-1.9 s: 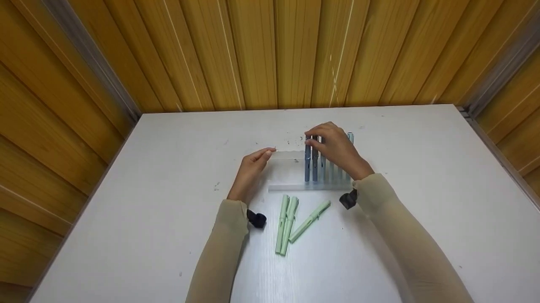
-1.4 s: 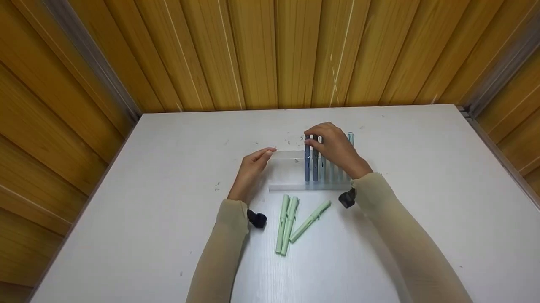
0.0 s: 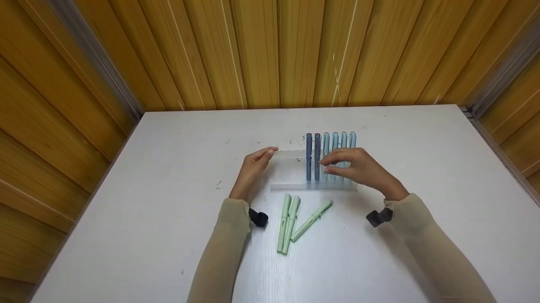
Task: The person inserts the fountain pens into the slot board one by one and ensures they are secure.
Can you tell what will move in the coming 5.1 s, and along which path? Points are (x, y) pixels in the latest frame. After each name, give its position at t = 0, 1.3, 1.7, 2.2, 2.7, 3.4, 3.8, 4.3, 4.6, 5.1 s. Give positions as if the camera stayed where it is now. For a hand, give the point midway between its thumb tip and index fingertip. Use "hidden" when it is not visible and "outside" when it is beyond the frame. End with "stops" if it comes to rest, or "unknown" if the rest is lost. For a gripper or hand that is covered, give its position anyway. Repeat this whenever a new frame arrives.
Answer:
light green fountain pen: (312, 221) (312, 221) (312, 220) (310, 218) (310, 208) (309, 192) (306, 176) (305, 161) stops
right hand: (327, 172) (330, 211) (331, 211) (329, 204) (326, 190) (319, 170) (317, 156) (315, 141) (314, 137) (310, 142)

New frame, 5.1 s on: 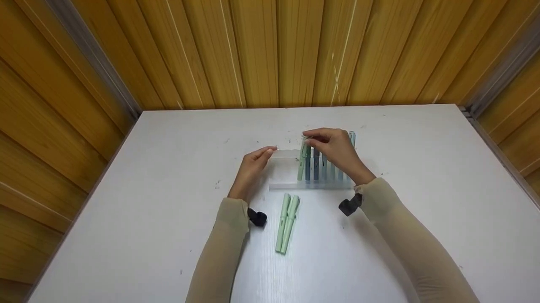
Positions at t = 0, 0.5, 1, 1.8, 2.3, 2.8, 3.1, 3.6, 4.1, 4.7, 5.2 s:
right hand: (309, 141) (305, 142) (303, 142) (301, 141) (303, 140) (306, 159) (305, 179) (302, 199) (301, 204) stops

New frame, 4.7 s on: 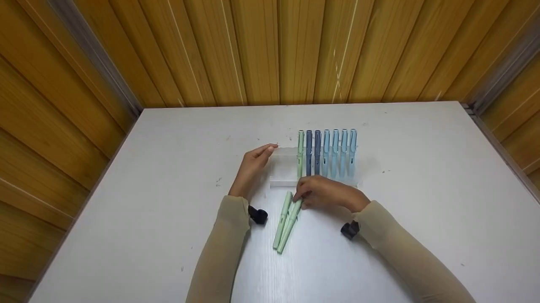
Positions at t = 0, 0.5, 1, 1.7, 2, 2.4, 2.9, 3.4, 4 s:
light green fountain pen: (289, 226) (288, 225) (286, 218) (291, 201) (296, 184) (296, 168) (294, 156) stops
right hand: (302, 208) (301, 205) (299, 196) (299, 178) (302, 160) (303, 145) (301, 135) (300, 136) (298, 140)

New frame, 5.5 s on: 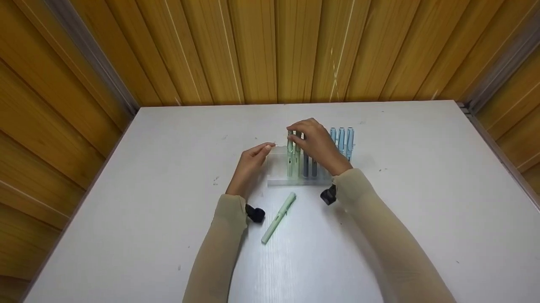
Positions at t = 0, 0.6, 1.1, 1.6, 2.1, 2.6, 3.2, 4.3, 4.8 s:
light green fountain pen: (278, 218) (278, 218) (278, 218) (278, 218) (278, 218) (278, 218) (277, 218) (281, 199) (287, 188)
right hand: (291, 136) (292, 135) (298, 138) (298, 175) (298, 197) (297, 203) (297, 201) (296, 179) (299, 161)

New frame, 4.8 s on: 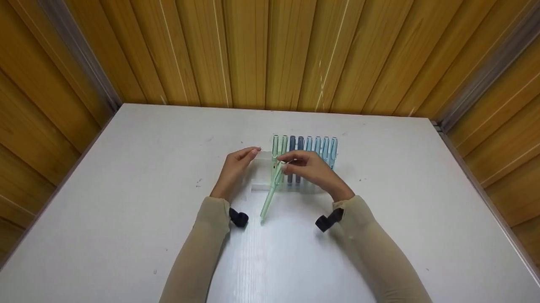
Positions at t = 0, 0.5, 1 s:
light green fountain pen: (271, 193) (273, 167) (272, 159)
right hand: (284, 167) (284, 144) (281, 137)

